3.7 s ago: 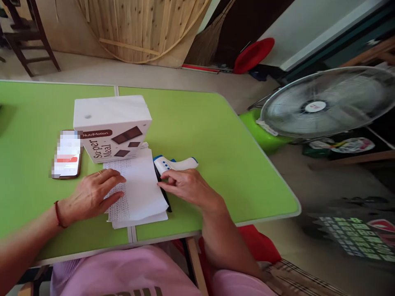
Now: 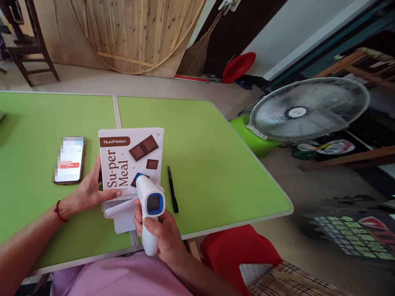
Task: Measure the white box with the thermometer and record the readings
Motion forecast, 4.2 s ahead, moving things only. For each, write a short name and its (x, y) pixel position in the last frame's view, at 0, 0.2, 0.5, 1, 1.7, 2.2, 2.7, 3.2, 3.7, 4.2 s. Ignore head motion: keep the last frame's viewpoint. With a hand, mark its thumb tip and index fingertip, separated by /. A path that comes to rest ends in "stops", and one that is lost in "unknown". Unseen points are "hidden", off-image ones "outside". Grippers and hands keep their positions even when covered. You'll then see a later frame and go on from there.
white Super Meal box: (131, 161) (131, 161) (131, 161) (130, 161) (165, 240) (108, 135) (110, 135) (114, 135) stops
white and blue infrared thermometer: (150, 209) (150, 209) (150, 209) (157, 212) (154, 167) (153, 163) (159, 161) stops
black pen: (173, 189) (173, 189) (173, 189) (173, 189) (173, 189) (173, 189) (174, 195) (191, 190) (151, 178) (150, 174)
left hand: (121, 192)/(114, 158) (121, 192)/(115, 160) (120, 192)/(116, 163) (121, 191)/(113, 164) (119, 224)/(124, 197) (110, 170)/(102, 155) (103, 161)/(79, 138) (137, 240)/(149, 207) (138, 239)/(151, 211) (137, 241)/(150, 212)
right hand: (143, 218)/(138, 222) (143, 218)/(138, 222) (144, 219)/(138, 224) (151, 223)/(145, 222) (165, 174)/(155, 162) (162, 166)/(151, 156) (167, 180)/(170, 181) (200, 187)/(194, 159) (138, 172)/(133, 175) (135, 175)/(134, 177)

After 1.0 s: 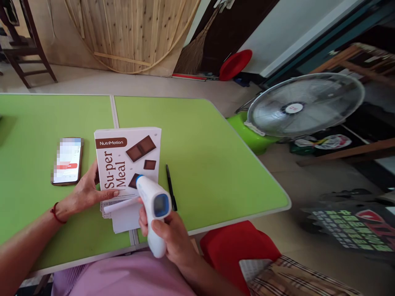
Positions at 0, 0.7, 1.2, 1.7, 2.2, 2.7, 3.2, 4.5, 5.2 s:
white Super Meal box: (128, 160) (163, 238) (105, 136) (107, 136) (111, 135) stops
white and blue infrared thermometer: (155, 210) (152, 166) (151, 162) (157, 160) stops
black pen: (171, 187) (171, 187) (171, 187) (171, 193) (183, 187) (147, 176) (147, 173) stops
left hand: (120, 191)/(111, 164) (118, 223)/(123, 196) (108, 170)/(100, 155) (101, 161)/(77, 139) (136, 239)/(148, 206) (137, 238)/(150, 210) stops
right hand: (149, 222)/(144, 221) (163, 173)/(153, 161) (161, 165)/(149, 156) (166, 179)/(169, 179) (197, 185)/(190, 157) (136, 172)/(132, 175) (133, 175)/(133, 176) (134, 176)/(134, 177) (136, 174)/(136, 177)

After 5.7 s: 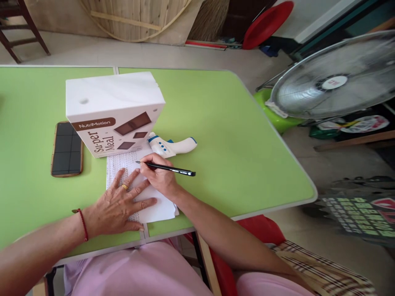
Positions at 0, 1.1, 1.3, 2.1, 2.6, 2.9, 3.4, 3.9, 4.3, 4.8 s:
white Super Meal box: (115, 115) (115, 115) (115, 115) (115, 115) (115, 115) (115, 115) (115, 115) (112, 120) (136, 161) (133, 159)
black pen: (166, 168) (169, 166) (169, 166) (168, 166) (168, 190) (173, 189) (169, 179) (168, 176) (180, 196) (180, 196)
left hand: (144, 231)/(158, 201) (144, 229)/(157, 201) (143, 229)/(157, 200) (144, 230)/(157, 201) (142, 226)/(156, 200) (143, 223)/(154, 202) (137, 212)/(120, 191) (111, 148)/(92, 130) (125, 176)/(114, 154) (125, 179)/(116, 152)
right hand: (142, 163)/(142, 166) (144, 162)/(144, 165) (144, 163)/(145, 165) (144, 162)/(143, 165) (159, 171)/(147, 172) (170, 173)/(152, 167) (156, 190)/(152, 175) (155, 190)/(153, 172) (158, 190)/(153, 172) (174, 149)/(162, 137)

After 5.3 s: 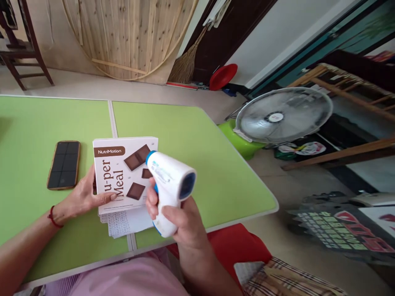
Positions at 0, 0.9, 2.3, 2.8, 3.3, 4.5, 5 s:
white Super Meal box: (125, 175) (127, 174) (130, 182) (119, 159) (111, 142) (118, 133) (118, 133)
white and blue infrared thermometer: (169, 187) (151, 185) (195, 151) (149, 165) (152, 168) (158, 167) (158, 167)
black pen: (163, 204) (163, 204) (163, 204) (163, 204) (163, 204) (158, 178) (159, 186)
left hand: (116, 194)/(112, 168) (116, 196)/(115, 176) (113, 213)/(123, 186) unknown
right hand: (159, 207)/(150, 186) (140, 202)/(137, 194) (180, 166)/(181, 160) (157, 172)/(151, 159) (159, 176)/(150, 163) (135, 174)/(128, 182) (133, 181)/(135, 185)

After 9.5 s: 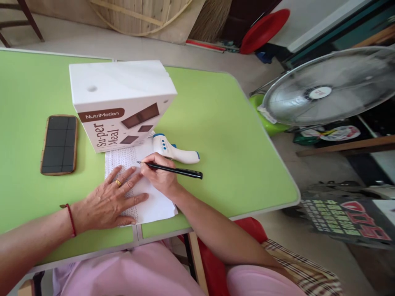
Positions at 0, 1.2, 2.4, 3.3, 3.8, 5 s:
white Super Meal box: (121, 105) (118, 110) (127, 157) (130, 160) stops
white and blue infrared thermometer: (173, 151) (173, 151) (169, 151) (168, 193) stops
black pen: (170, 169) (156, 178) (159, 198) hidden hidden hidden
left hand: (135, 220)/(147, 196) (108, 145)/(89, 111) (116, 179)/(110, 153) (117, 183)/(112, 153) (116, 182)/(111, 155) (117, 183)/(109, 151)
right hand: (143, 163)/(144, 167) (153, 179)/(148, 174) (176, 159)/(166, 141) (144, 208)/(143, 202) (141, 206)/(146, 198) (142, 213)/(145, 201)

